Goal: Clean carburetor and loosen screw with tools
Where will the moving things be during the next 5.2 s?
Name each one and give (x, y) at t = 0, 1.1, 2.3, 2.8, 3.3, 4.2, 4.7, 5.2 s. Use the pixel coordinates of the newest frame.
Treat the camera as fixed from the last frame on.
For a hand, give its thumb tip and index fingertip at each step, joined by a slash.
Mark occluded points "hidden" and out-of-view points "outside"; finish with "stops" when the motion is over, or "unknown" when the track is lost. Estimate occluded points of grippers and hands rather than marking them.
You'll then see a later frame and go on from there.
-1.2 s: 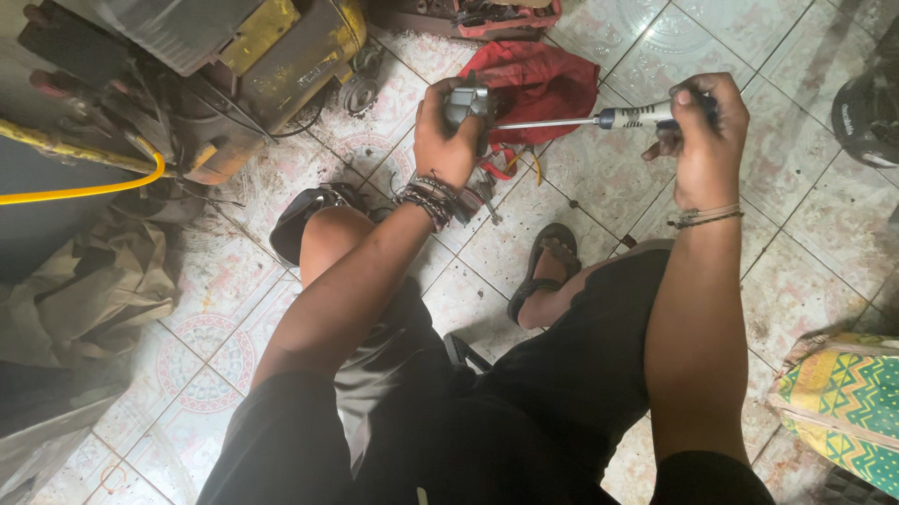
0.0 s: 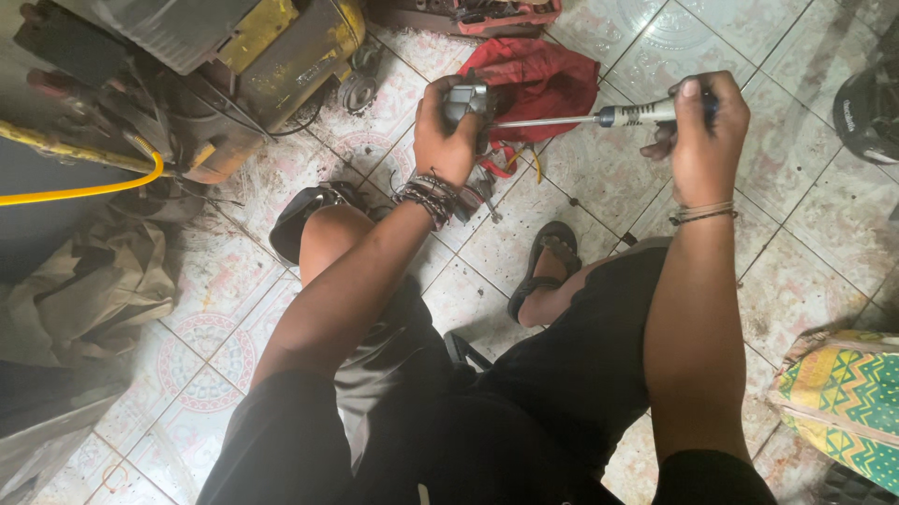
metal carburetor: (469, 107) (481, 115) stops
left hand: (475, 117)/(460, 84) (476, 117)/(470, 100) stops
right hand: (686, 78)/(678, 97) (682, 85)/(702, 85) (681, 90)/(679, 93) (681, 97)/(686, 90) (683, 91)/(684, 89) (686, 93)/(691, 83) (689, 87)/(703, 76) (692, 84)/(695, 77)

